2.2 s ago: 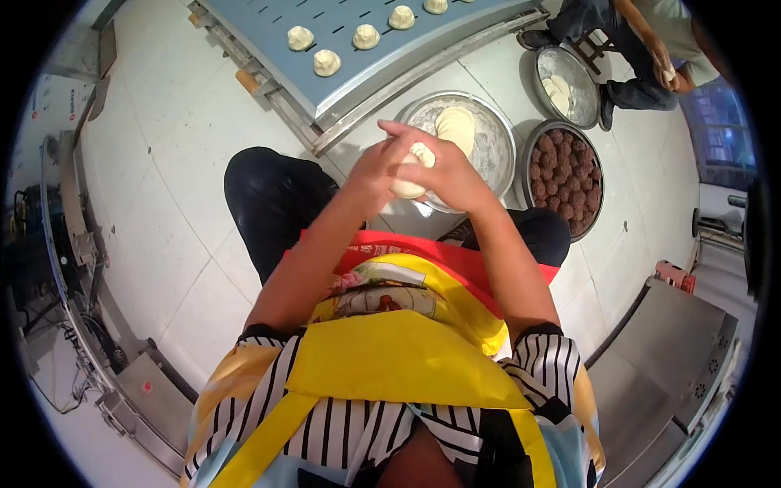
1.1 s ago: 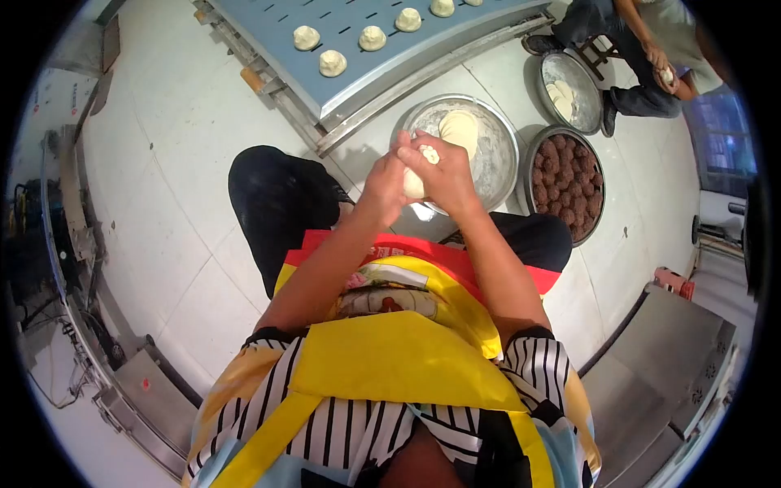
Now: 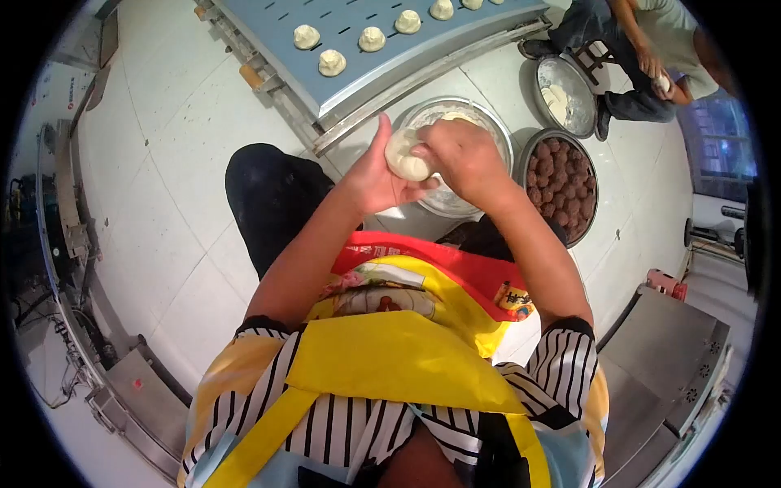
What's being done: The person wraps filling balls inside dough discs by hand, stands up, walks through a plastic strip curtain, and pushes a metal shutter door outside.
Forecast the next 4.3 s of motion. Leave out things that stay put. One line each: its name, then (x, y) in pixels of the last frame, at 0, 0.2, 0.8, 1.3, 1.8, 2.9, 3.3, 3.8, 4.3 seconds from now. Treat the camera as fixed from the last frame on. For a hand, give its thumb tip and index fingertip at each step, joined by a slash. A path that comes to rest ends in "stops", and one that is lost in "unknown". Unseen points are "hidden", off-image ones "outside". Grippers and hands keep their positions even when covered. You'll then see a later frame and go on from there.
white filled dough bun: (408, 155) (417, 126) (431, 137) (464, 157) (487, 155) (454, 151) (433, 164) (419, 161) (415, 154)
left hand: (377, 115)/(430, 145) (429, 136)/(421, 98) (435, 141)/(428, 113) (437, 113)/(475, 133) (464, 114)/(492, 136) (420, 105)/(466, 142) (414, 102)/(458, 142) (402, 113)/(442, 142) (387, 111)/(430, 130)
right hand: (422, 144)/(428, 131) (451, 111)/(448, 121) (489, 108)/(483, 115) (449, 179)/(472, 117) (470, 182)/(488, 136) (433, 168)/(444, 128) (419, 176)/(424, 138) (397, 189)/(410, 132) (385, 179)/(402, 119)

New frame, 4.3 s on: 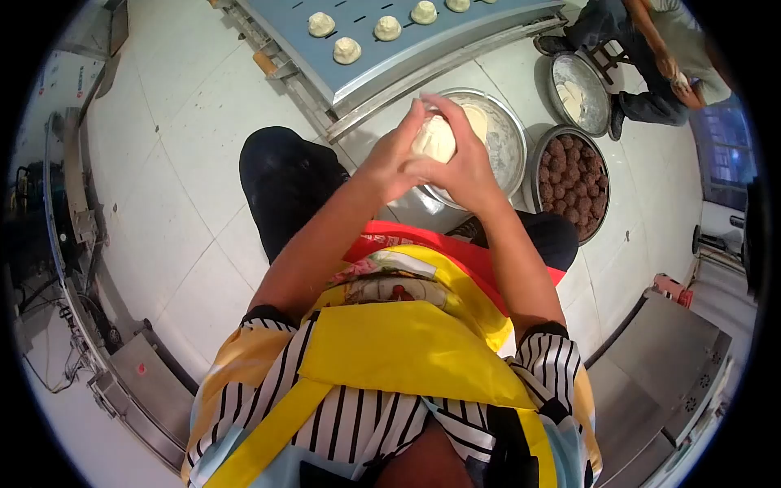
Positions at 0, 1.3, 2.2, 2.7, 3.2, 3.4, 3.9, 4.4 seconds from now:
white filled dough bun: (432, 142) (394, 16) (350, 5) (348, 4) (352, 9) (347, 5) (352, 9) (354, 7)
left hand: (404, 98)/(447, 118) (330, 25)/(351, 33) (331, 40)/(335, 36) (331, 44)/(338, 43) (330, 49)/(337, 46) (328, 49)/(335, 45) (334, 50)/(341, 48) (374, 38)/(380, 40)
right hand: (402, 164)/(420, 106) (393, 25)/(392, 1) (356, 10)/(343, 1) (351, 9)/outside (357, 16)/(343, 6) (343, 10)/outside (342, 15)/outside (437, 86)/(451, 76)

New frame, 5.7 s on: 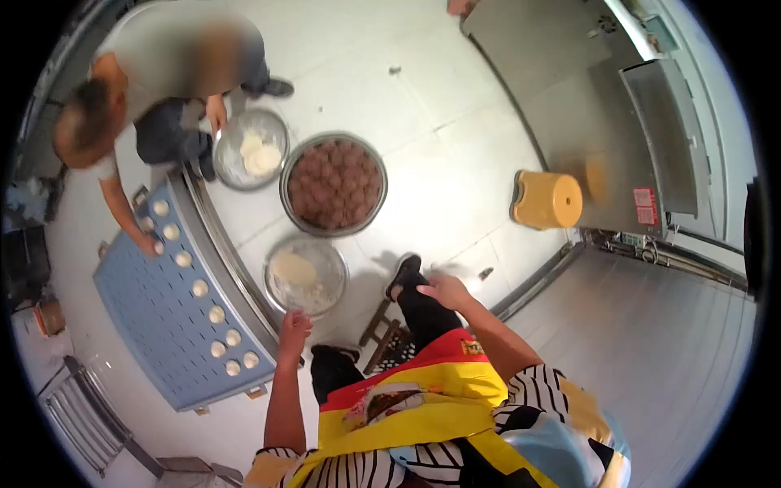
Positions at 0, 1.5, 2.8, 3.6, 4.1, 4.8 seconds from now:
left hand: (307, 317)/(303, 312) outside unknown
right hand: (421, 291)/(432, 286) outside unknown

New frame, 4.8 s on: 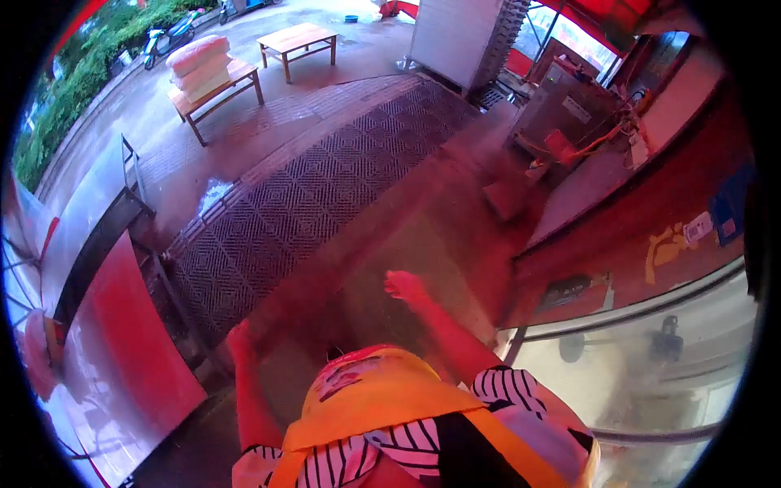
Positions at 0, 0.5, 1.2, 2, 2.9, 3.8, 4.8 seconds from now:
left hand: (247, 319)/(247, 329) (378, 130)/(383, 123) (311, 9)/outside outside (312, 48)/(312, 51) (411, 24)/(418, 23) (418, 28)/(421, 30)
right hand: (391, 275)/(388, 276) (372, 130)/(372, 120) (390, 5)/outside outside outside (409, 21)/(409, 23) (402, 40)/(401, 42)

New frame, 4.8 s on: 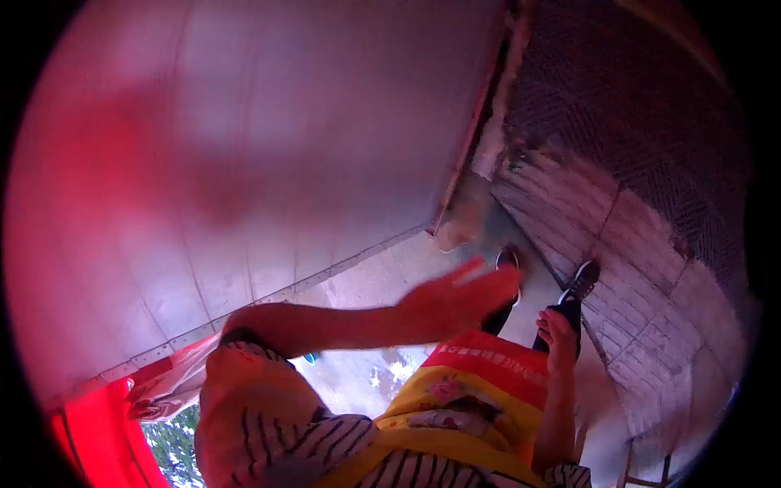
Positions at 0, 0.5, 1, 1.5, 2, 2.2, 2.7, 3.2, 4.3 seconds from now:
left hand: (468, 289)/(494, 264) (324, 211)/(311, 156) (339, 238)/(326, 177) (295, 340)/(292, 341) (332, 365)/(332, 363) (319, 352)/(321, 342) (308, 332)/(311, 321) (279, 317)/(283, 302) (210, 324)/(203, 300)
right hand: (552, 319)/(546, 311) (562, 324)/(553, 314) (574, 331)/(565, 323) (572, 350)/(566, 339) (518, 404)/(521, 391) (443, 407)/(453, 395) (406, 412)/(419, 403) (377, 415)/(392, 405) (368, 416)/(382, 409)

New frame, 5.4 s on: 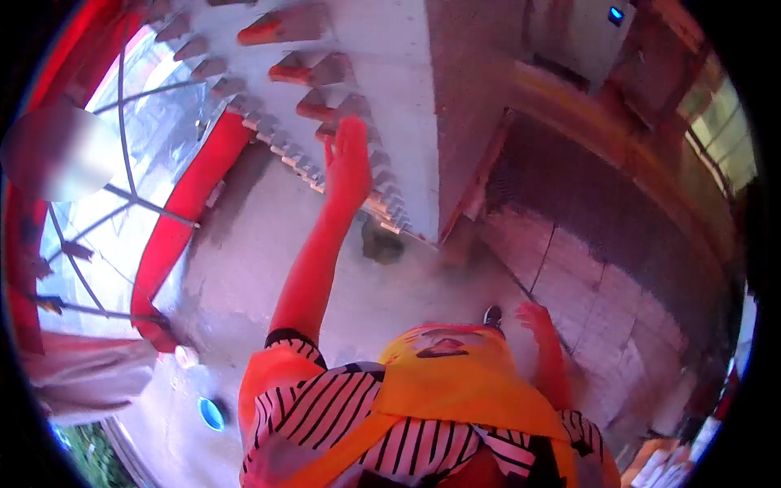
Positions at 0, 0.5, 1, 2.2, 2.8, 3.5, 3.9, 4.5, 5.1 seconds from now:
left hand: (365, 159)/(360, 122) (467, 146)/(483, 124) (470, 104)/(480, 75) (497, 67)/(504, 47) (525, 48)/(531, 32) (525, 20)/(529, 8) (523, 13)/(526, 2) (524, 16)/(526, 5) (503, 35)/(506, 19)
right hand: (523, 305)/(520, 306) (521, 317)/(515, 320) (554, 313)/(544, 318) (593, 244)/(585, 247) (625, 209)/(618, 213) (613, 171)/(606, 174) (611, 166)/(605, 169) (611, 164)/(604, 169) (617, 167)/(611, 175)

